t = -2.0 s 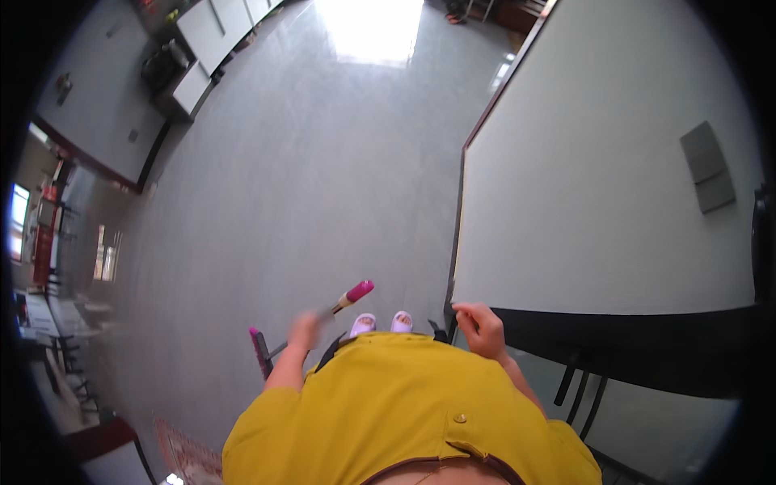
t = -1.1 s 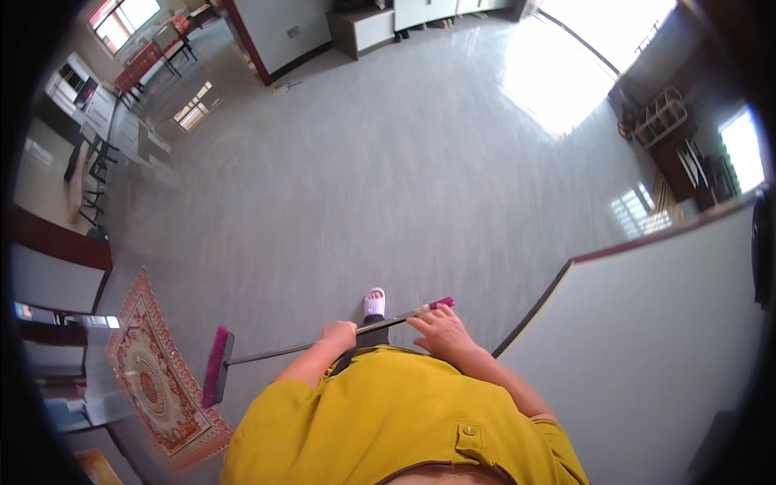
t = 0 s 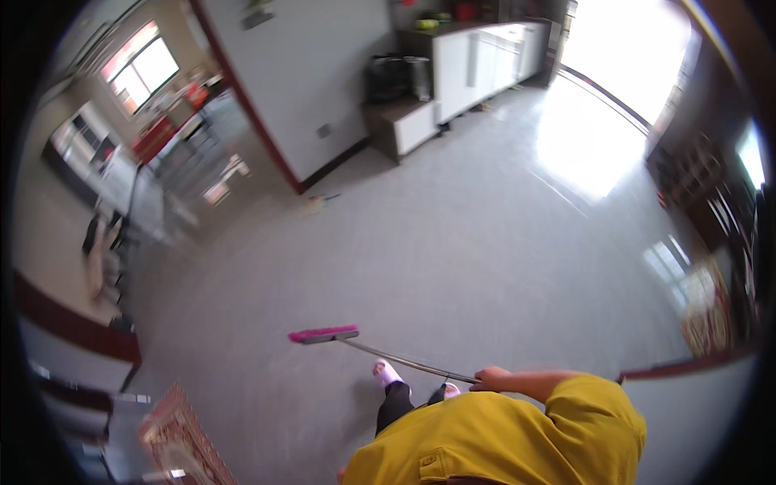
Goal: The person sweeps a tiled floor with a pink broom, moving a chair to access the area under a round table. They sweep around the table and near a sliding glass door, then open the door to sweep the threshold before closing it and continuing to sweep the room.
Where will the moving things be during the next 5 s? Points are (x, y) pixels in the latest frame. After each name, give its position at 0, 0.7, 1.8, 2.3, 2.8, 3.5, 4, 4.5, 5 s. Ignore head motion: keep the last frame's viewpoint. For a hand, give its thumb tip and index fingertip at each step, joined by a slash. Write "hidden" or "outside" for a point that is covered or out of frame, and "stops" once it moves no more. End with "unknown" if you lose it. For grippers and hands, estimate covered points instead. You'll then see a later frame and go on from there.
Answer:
pink broom with metal handle: (388, 356) (308, 263) (241, 191) (212, 165) (189, 163) (186, 143) (198, 136) (201, 128) (200, 126)
left hand: (355, 457)/(350, 456) (268, 319)/(266, 318) (194, 234)/(194, 236) (196, 232)/(197, 236) (184, 175)/(183, 173) (198, 145)/(199, 147) (195, 138)/(194, 141) (200, 129)/(199, 132) (202, 126)/(201, 128)
right hand: (471, 391)/(478, 385) (378, 282)/(388, 283) (266, 188)/(274, 189) (234, 154)/(240, 153) (217, 136)/(219, 137) (218, 109)/(218, 107) (229, 77)/(231, 74) (236, 30)/(238, 27) (242, 25)/(245, 22)

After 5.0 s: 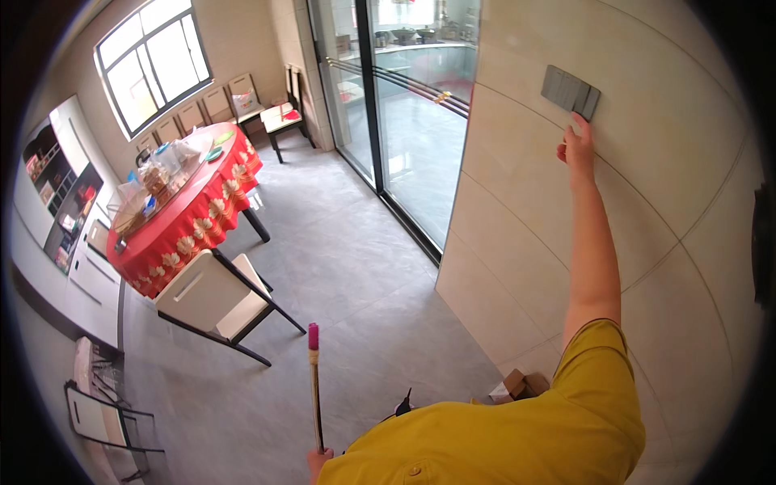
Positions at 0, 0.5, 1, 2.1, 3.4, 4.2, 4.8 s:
pink broom with metal handle: (319, 439) (326, 445) outside (252, 456) (232, 435) (231, 426) (215, 416)
cream chair with black frame: (224, 301) (224, 301) (224, 301) (241, 297) (323, 308) (318, 309) (291, 294)
left hand: (331, 447)/(329, 451) (331, 449)/(328, 453) outside (255, 461)/(258, 465) (231, 434)/(235, 436) (231, 426)/(233, 428) (233, 423)/(235, 424)
right hand: (568, 127)/(572, 117) (470, 188)/(471, 182) (284, 390)/(273, 388) (194, 261)/(193, 270) (291, 234)/(292, 248) (260, 229)/(271, 229) (222, 337)/(217, 330)

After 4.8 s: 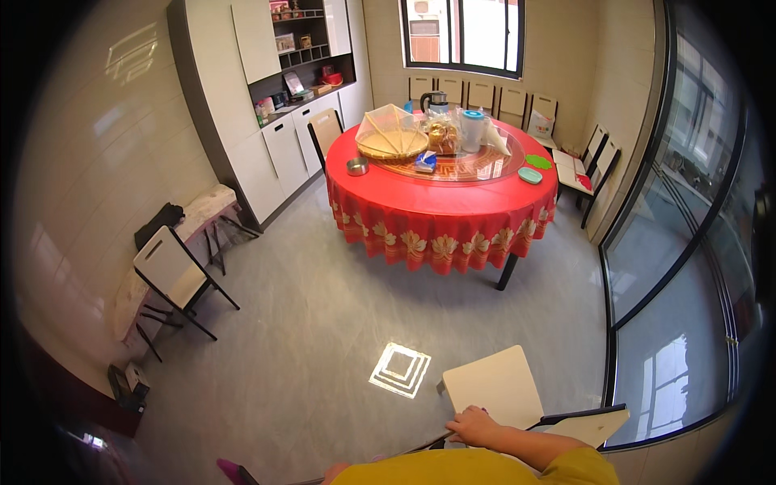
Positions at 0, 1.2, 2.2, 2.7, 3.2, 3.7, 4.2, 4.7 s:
pink broom with metal handle: (352, 470) (295, 379) (394, 346) (298, 279) (307, 259) (368, 286) (264, 249) (242, 239)
left hand: (352, 468)/(349, 466) (279, 480)/(279, 481) (258, 422)/(258, 425) (225, 344)/(225, 345) (223, 315)/(223, 318) (239, 288)/(239, 289) (229, 278)/(229, 280) (211, 288)/(210, 292)
right hand: (455, 438)/(455, 425) (368, 402)/(376, 409) (419, 377)/(426, 385) (317, 311)/(324, 311) (324, 280)/(327, 279) (360, 315)/(370, 318) (286, 258)/(289, 260) (259, 241)/(260, 243)

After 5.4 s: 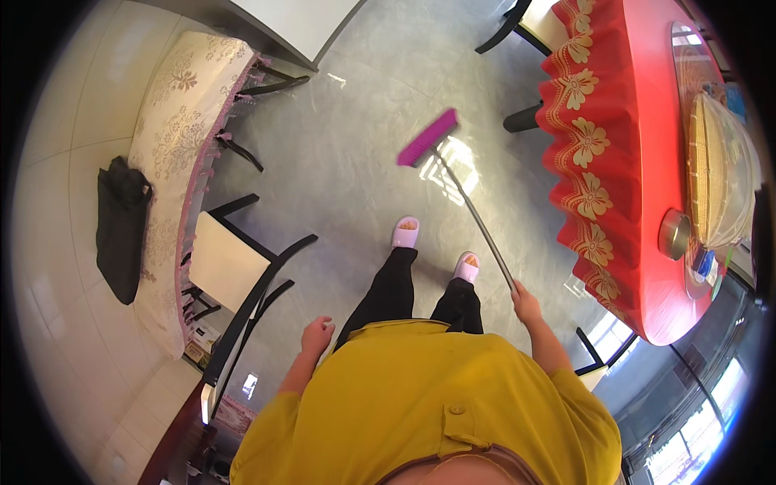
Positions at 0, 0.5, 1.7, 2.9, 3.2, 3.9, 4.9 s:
pink broom with metal handle: (468, 204) (538, 331) (405, 196) (490, 336) (499, 348) (458, 386) (457, 353)
left hand: (333, 326)/(329, 320) (338, 310)/(334, 304) (339, 338)/(335, 335) (318, 281)/(316, 274) (332, 259)/(332, 253) (410, 237)/(409, 225) (585, 316)/(591, 311)
right hand: (514, 294)/(516, 282) (541, 392)/(541, 390) (474, 273)/(475, 259) (471, 398)/(471, 396) (463, 412)/(463, 410) (420, 421)/(415, 420) (402, 381)/(391, 378)

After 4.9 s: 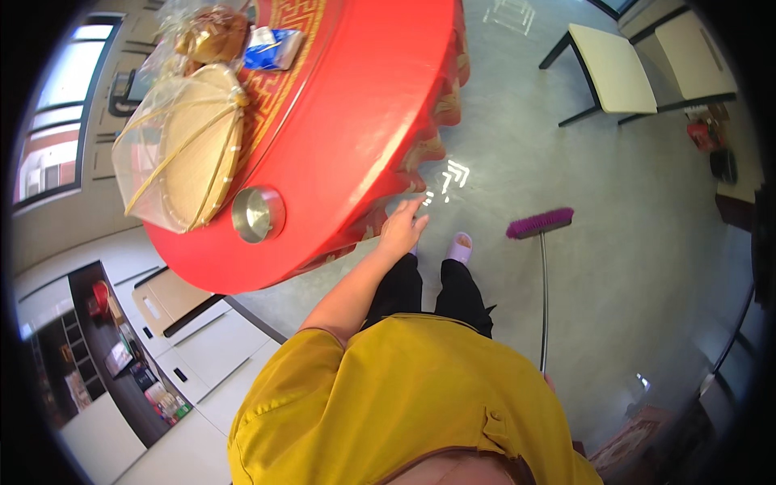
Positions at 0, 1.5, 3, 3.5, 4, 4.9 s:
pink broom with metal handle: (544, 291) (525, 258) (512, 207) (356, 146) (421, 102) (526, 226)
red tablecloth with gold flowers: (339, 133) (326, 58) (319, 40) (339, 31) (349, 32) (319, 69)
left hand: (426, 219)/(423, 201) (379, 87)/(379, 77) (375, 72)/(378, 57) (386, 76)/(385, 58) (387, 84)/(384, 66) (394, 117)/(410, 72)
right hand: (540, 374)/(539, 379) (512, 351)/(516, 346) (502, 318)/(506, 312) (376, 167)/(368, 163) (428, 149)/(429, 141) (510, 332)/(513, 331)

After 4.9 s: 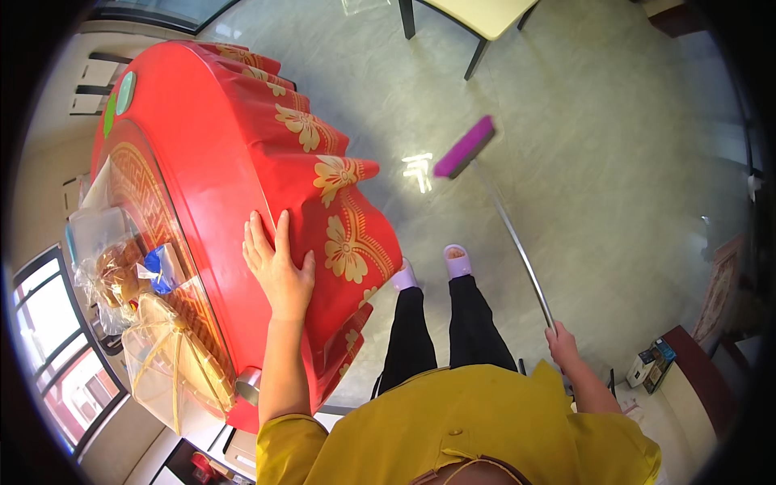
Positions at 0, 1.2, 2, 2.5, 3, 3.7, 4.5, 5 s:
pink broom with metal handle: (507, 222) (467, 224) (563, 240) (379, 209) (461, 121) (584, 255) (571, 277) (622, 252)
left hand: (307, 257)/(284, 214) (298, 251)/(280, 210) (299, 251)/(282, 209) (302, 251)/(286, 210) (301, 251)/(284, 208) (296, 239)/(282, 201) (282, 237)/(272, 199) (282, 239)/(274, 199)
right hand: (546, 331)/(548, 326) (543, 321)/(543, 307) (588, 339)/(590, 337) (442, 232)/(442, 226) (497, 198)/(496, 197) (589, 342)/(592, 336) (613, 325)/(613, 318) (658, 329)/(663, 318)

